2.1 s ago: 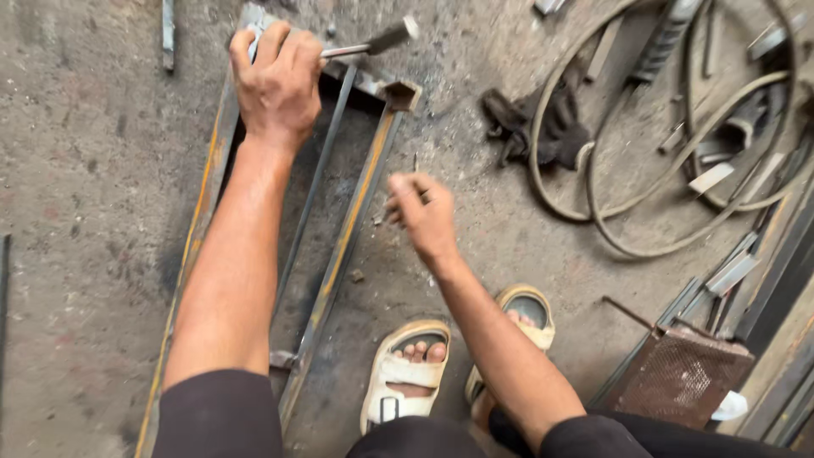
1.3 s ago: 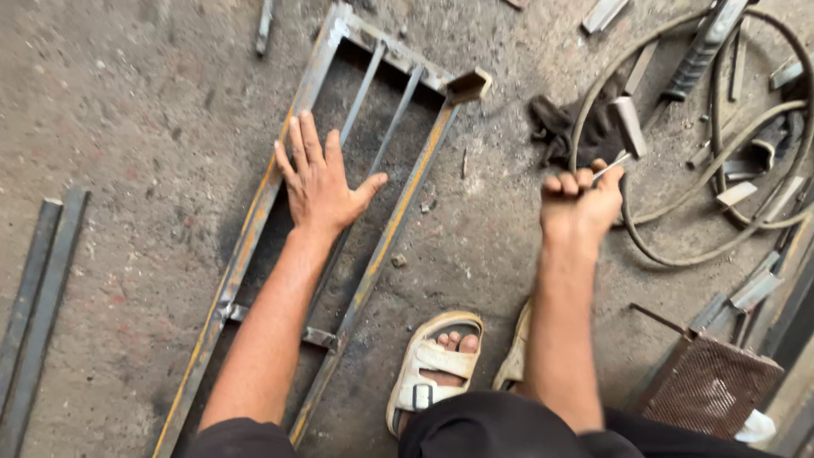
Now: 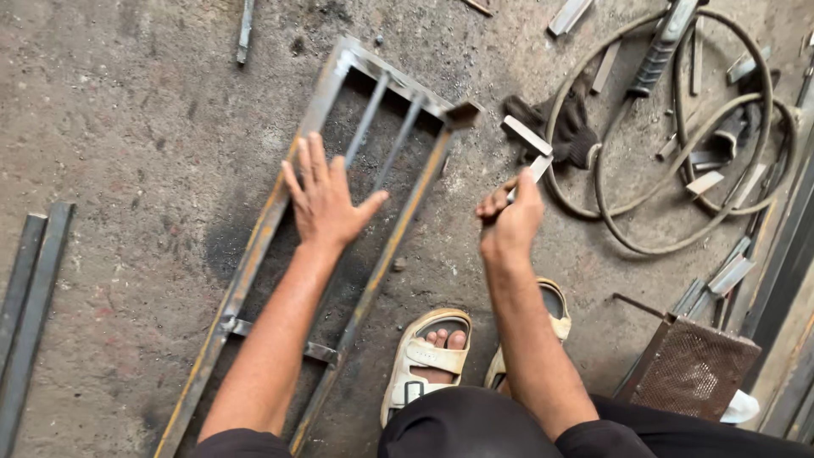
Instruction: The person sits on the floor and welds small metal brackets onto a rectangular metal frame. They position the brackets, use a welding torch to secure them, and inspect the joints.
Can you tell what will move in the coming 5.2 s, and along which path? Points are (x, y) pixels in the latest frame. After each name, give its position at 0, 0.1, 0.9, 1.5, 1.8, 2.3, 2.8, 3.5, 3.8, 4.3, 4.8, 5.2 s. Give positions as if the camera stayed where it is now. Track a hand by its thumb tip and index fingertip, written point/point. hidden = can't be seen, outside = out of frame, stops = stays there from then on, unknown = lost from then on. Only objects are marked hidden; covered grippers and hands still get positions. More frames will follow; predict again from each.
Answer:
steel try square: (537, 153) (526, 171) (445, 109) (451, 115) (448, 118) (444, 158) (442, 134) (494, 86) (459, 82) (465, 114) stops
rectangular metal frame: (315, 252) (323, 251) (342, 238) stops
left hand: (379, 194)/(329, 155) (392, 198)/(346, 157) (424, 120)/(428, 100) (427, 116)/(432, 100) (425, 126)/(425, 112) (440, 180)/(428, 161) (430, 126)/(441, 127) (465, 133)/(473, 113) (431, 101)/(443, 96) (426, 112)/(430, 111) (426, 101)/(436, 102) (424, 101)/(436, 102)
right hand: (527, 176)/(509, 190) (511, 195)/(492, 209) (491, 193)/(449, 221) (499, 196)/(474, 212) (536, 147)/(527, 155) (480, 149)/(476, 144) (454, 128)/(464, 114) (484, 122)/(481, 119) (488, 126)/(515, 99) (534, 138)/(569, 117) (538, 135)/(571, 118) (537, 133)/(569, 117)

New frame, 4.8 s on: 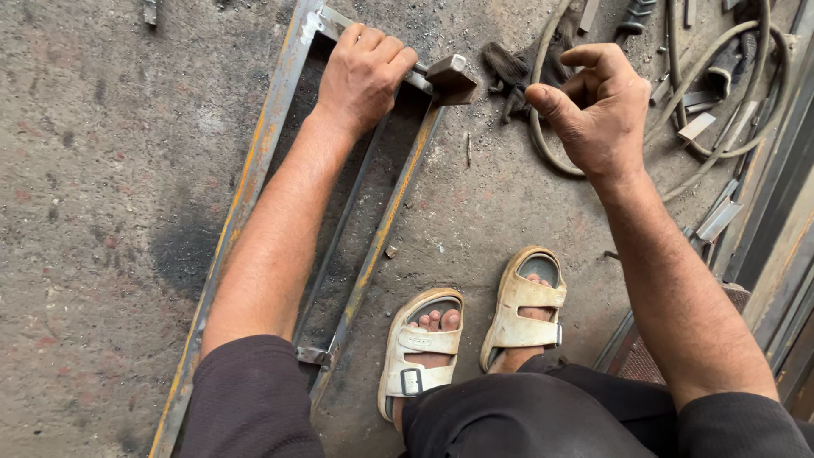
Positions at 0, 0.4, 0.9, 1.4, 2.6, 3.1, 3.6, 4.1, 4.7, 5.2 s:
steel try square: (439, 70) (438, 70) (438, 72) (438, 70) (447, 44) (386, 30) (421, 67) (433, 69) stops
left hand: (393, 58)/(406, 58) (391, 58)/(406, 58) (390, 57)/(406, 58) (392, 57)/(406, 58) (444, 71)/(441, 80) (389, 63)/(387, 60) (374, 59)/(390, 51) (389, 58)/(397, 57) (397, 60)/(403, 59) (403, 57)/(404, 60)
right hand: (531, 92)/(568, 68) (530, 90)/(565, 67) (543, 87)/(575, 65) (552, 85)/(581, 61) (577, 83)/(569, 85) (583, 90)/(577, 90) (538, 106)/(542, 102) (533, 106)/(538, 100) (531, 105)/(537, 101) (530, 100)/(536, 95)

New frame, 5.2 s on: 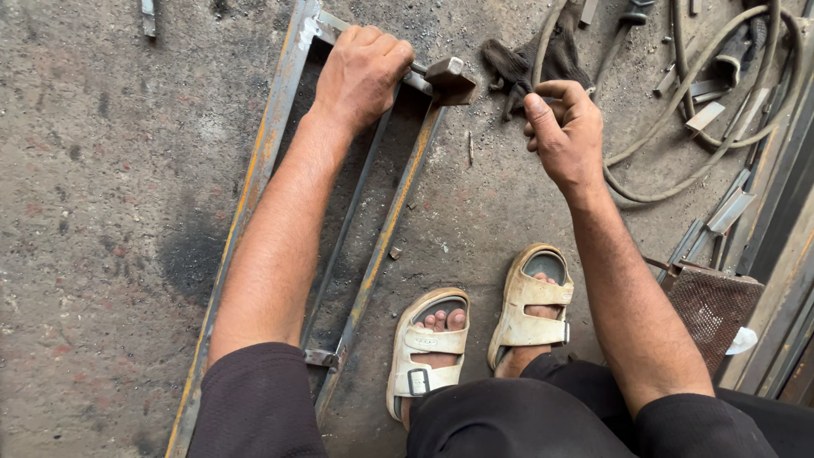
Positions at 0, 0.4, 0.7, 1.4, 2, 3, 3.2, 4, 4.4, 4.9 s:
steel try square: (438, 71) (437, 71) (437, 72) (438, 73) (405, 51) outside outside (262, 121) (257, 131) (266, 130)
welding electrode holder with cable: (637, 9) (637, 9) (637, 9) (637, 9) outside (810, 180) outside (624, 232) (560, 218) (556, 196)
thin metal strip: (147, 17) (147, 17) (147, 17) (147, 17) (147, 17) (147, 17) outside (282, 52) stops
left hand: (400, 59)/(402, 62) (401, 61)/(400, 62) (402, 61)/(400, 62) (403, 60)/(400, 61) (378, 47)/(374, 37) outside/(132, 4) (177, 11)/(127, 7) (290, 127)/(278, 142) (288, 151)/(270, 154) (288, 154)/(278, 160)
right hand: (530, 98)/(536, 92) (535, 97)/(540, 93) (538, 98)/(545, 92) (561, 71)/(570, 64) outside (794, 201)/(772, 166) (800, 219)/(795, 172) (600, 285)/(620, 180) (550, 239)/(544, 166) (545, 212)/(543, 149)

